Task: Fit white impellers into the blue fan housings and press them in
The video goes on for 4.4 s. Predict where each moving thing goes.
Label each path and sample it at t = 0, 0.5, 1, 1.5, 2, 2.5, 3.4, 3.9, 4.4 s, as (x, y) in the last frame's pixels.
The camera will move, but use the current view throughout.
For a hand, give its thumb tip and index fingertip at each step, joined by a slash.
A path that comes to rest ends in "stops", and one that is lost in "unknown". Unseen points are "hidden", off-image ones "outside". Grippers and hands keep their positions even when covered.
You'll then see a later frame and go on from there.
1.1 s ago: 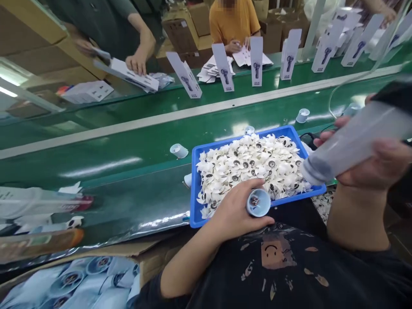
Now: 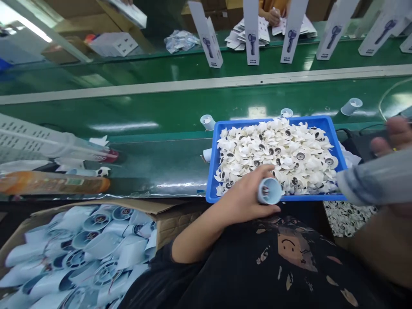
light blue fan housing: (270, 191) (203, 190) (209, 186) (214, 191) (232, 183) (217, 189) (196, 120) stops
light blue fan housing: (207, 155) (207, 155) (207, 155) (207, 155) (207, 155) (207, 155) (215, 156) (197, 152) (202, 186)
white impeller: hidden hidden hidden (239, 169) (237, 182) (226, 187) hidden hidden hidden
left hand: (279, 212)/(278, 171) (219, 201)/(204, 172) (225, 194)/(212, 171) (232, 197)/(221, 175) (246, 186)/(240, 168) (234, 192)/(227, 172) (214, 164)/(218, 151) (211, 155)/(193, 141) (214, 191)/(203, 174)

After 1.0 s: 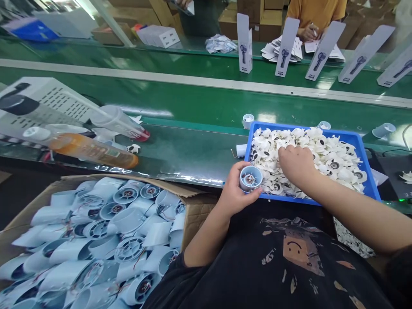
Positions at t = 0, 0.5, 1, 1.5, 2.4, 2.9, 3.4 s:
light blue fan housing: (250, 179) (258, 183) (273, 179) (266, 181) (242, 118) stops
light blue fan housing: (241, 150) (241, 150) (241, 150) (241, 150) (240, 153) (237, 146) (236, 178)
white impeller: hidden (275, 168) (275, 179) (266, 183) hidden hidden hidden
left hand: (262, 189)/(249, 165) (268, 193)/(261, 170) (280, 185)/(277, 168) (274, 188)/(273, 168) (239, 161)/(244, 149) (250, 151)/(236, 136) (244, 186)/(238, 168)
right hand: (288, 156)/(285, 158) (277, 168)/(276, 163) (279, 180)/(275, 175) (262, 180)/(263, 181) (334, 189)/(327, 185) (280, 126)/(276, 122) (281, 124)/(286, 122)

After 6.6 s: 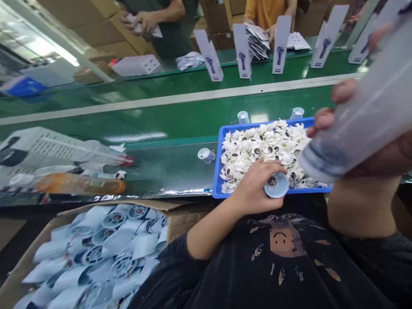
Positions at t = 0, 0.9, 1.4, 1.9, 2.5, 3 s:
light blue fan housing: (276, 185) (257, 183) (226, 181) (241, 177) (229, 174) (237, 174)
left hand: (283, 196)/(286, 176) (271, 193)/(268, 168) (245, 187)/(236, 171) (251, 185)/(247, 163) (246, 178)/(239, 160) (255, 184)/(252, 162)

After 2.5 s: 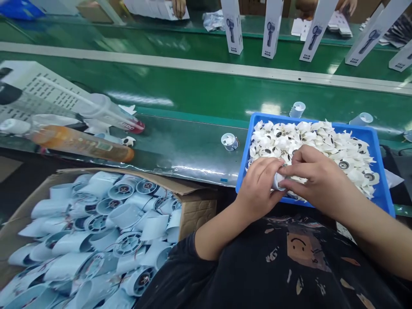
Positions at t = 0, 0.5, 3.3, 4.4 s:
light blue fan housing: (279, 180) (285, 185) (283, 112) (283, 112)
light blue fan housing: hidden hidden (366, 210) (259, 179)
left hand: (291, 186)/(289, 163) (299, 194)/(303, 169) (373, 231)/(363, 193) (274, 194)/(265, 165)
right hand: (282, 175)/(281, 179) (286, 183)/(283, 182) unknown

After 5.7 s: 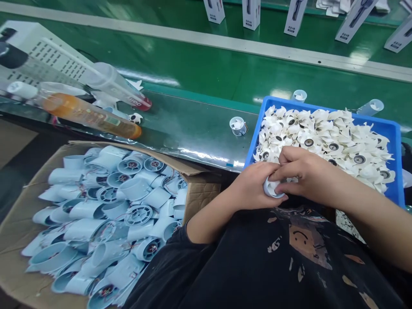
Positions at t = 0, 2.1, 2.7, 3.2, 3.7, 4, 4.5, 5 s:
light blue fan housing: (274, 187) (248, 96) stops
light blue fan housing: hidden hidden (346, 207) (361, 215) (263, 175) (250, 169) (253, 160) (266, 165)
left hand: (286, 192)/(282, 178) (132, 168)/(123, 169) (356, 211)/(364, 200) (374, 222)/(372, 211) (280, 192)/(270, 161) (270, 181)/(257, 157) (263, 172)/(256, 148) (277, 177)/(269, 148)

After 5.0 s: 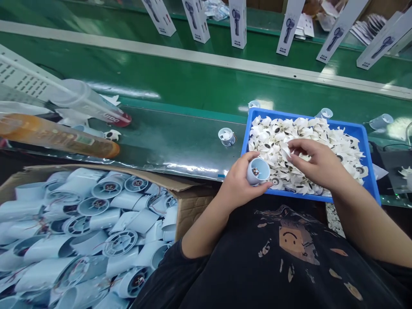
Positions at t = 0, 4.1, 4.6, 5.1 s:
light blue fan housing: (258, 171) (247, 109) stops
light blue fan housing: hidden (350, 213) (266, 179) (262, 174)
left hand: (269, 181)/(260, 155) (364, 224)/(364, 201) (278, 193)/(269, 169) (272, 187)/(265, 160)

